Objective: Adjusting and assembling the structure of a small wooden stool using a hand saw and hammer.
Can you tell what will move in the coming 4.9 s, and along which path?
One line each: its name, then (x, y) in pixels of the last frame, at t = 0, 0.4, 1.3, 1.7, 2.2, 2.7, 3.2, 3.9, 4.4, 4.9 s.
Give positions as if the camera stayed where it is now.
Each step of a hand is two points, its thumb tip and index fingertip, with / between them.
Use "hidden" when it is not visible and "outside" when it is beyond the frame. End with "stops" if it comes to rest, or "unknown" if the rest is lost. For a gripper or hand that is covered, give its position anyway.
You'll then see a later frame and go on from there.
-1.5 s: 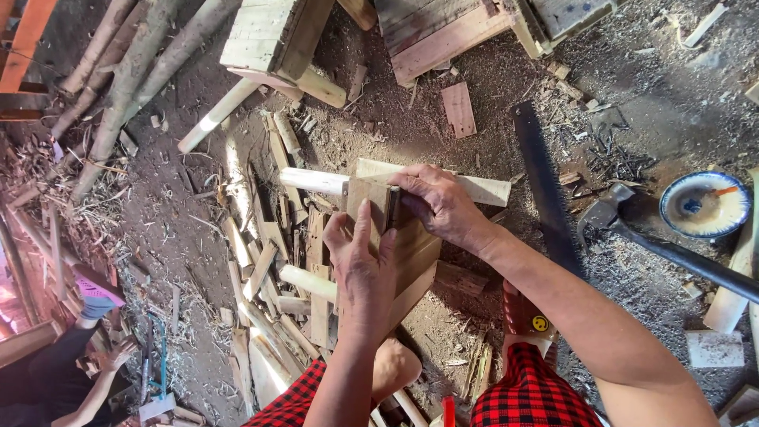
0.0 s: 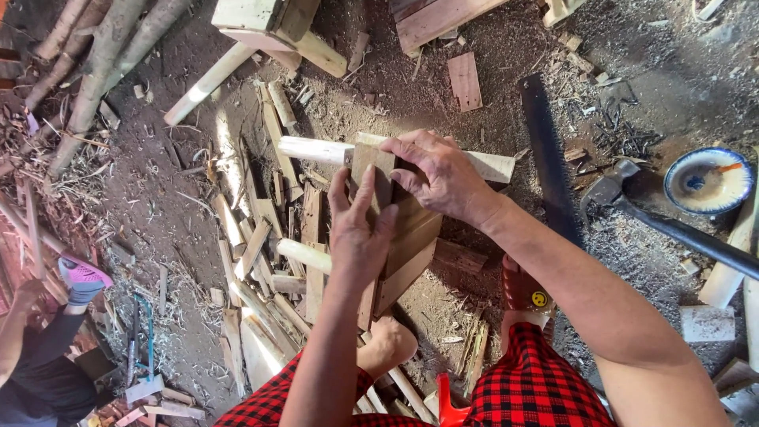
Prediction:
small wooden stool with pale round legs: (374, 213) (381, 219) (386, 217) (387, 213) (382, 221) (413, 192) (414, 195) (390, 188) (379, 198) (400, 195)
left hand: (399, 206)/(377, 162) (369, 221)/(366, 175) (405, 226)/(384, 189) (405, 223)/(379, 189) (367, 256)/(319, 228) (327, 225)/(349, 216) (316, 247)/(307, 222) (342, 242)/(326, 216) (337, 249)/(307, 230) (475, 198)/(467, 154)
right hand: (393, 170)/(383, 142) (393, 160)/(386, 137) (414, 170)/(402, 140) (414, 168)/(402, 140) (430, 140)/(404, 114) (481, 131)/(458, 125) (517, 166)/(499, 129) (479, 169)/(456, 127) (512, 153)/(509, 109) (509, 193)/(500, 159)

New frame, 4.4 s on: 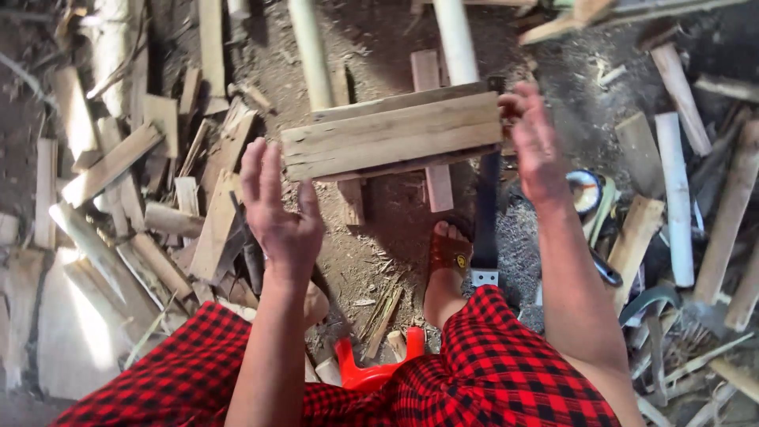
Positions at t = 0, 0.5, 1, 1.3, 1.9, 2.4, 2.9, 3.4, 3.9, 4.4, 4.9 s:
left hand: (316, 178)/(289, 144) (453, 160)/(466, 113) (453, 157)/(467, 116) (451, 154)/(468, 116) (451, 160)/(470, 118) (472, 204)/(493, 203) (489, 218)/(503, 208) (484, 223)/(496, 217) (489, 221)/(500, 216) (493, 216)/(502, 211) (504, 238)/(509, 228)
right hand: (520, 117)/(519, 80) (489, 159)/(491, 126) (485, 155)/(492, 124) (484, 153)/(492, 124) (590, 143)/(597, 127) (546, 135)/(545, 134) (545, 140)/(543, 144) (548, 139)/(544, 141) (533, 131)/(529, 132) (547, 125)/(542, 127) (493, 238)/(495, 233)

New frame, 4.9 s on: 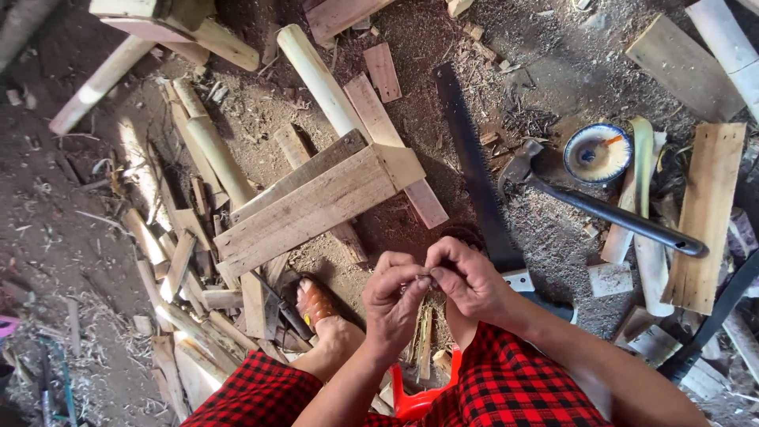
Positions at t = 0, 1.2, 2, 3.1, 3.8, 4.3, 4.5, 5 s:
small wooden stool with pale round legs: (308, 196) (335, 178) (311, 176) (319, 180) (330, 177) (320, 195) (323, 196) (307, 216)
claw hammer with black handle: (593, 205) (593, 205) (593, 205) (593, 205) (593, 205) (593, 205) (621, 214) (543, 343)
small metal nails: (422, 276) (350, 171) (356, 168) (365, 170) (377, 169) hidden hidden hidden
left hand: (424, 281)/(424, 271) (351, 171)/(357, 171) (366, 167)/(362, 172) (374, 164)/(370, 168) (384, 166)/(380, 166) (379, 171)/(377, 171) (390, 175)/(388, 175) (408, 187)/(403, 189)
right hand: (430, 274)/(430, 270) (396, 184)/(400, 172) (386, 174)/(390, 165) (390, 175)/(397, 168) (495, 160)/(492, 143) (577, 216)/(579, 207) (589, 192)/(584, 179) (564, 273)/(568, 274)

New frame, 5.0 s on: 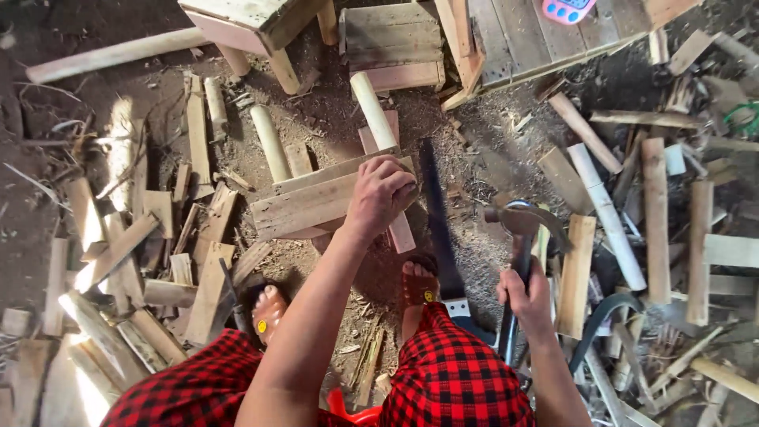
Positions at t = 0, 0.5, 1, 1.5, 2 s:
small wooden stool with pale round legs: (330, 193) (342, 197) (347, 196) (342, 193) (343, 190)
claw hammer with black handle: (519, 267) (467, 233) (466, 227) (482, 233) (496, 237)
left hand: (418, 183)/(415, 183) (431, 182)/(425, 183) (436, 183)/(429, 185) (435, 185)/(429, 184) (427, 200)/(419, 148)
right hand: (506, 265)/(507, 269) (451, 231)/(477, 192) (453, 228)/(476, 185) (459, 233)/(493, 192) (472, 238)/(506, 199)

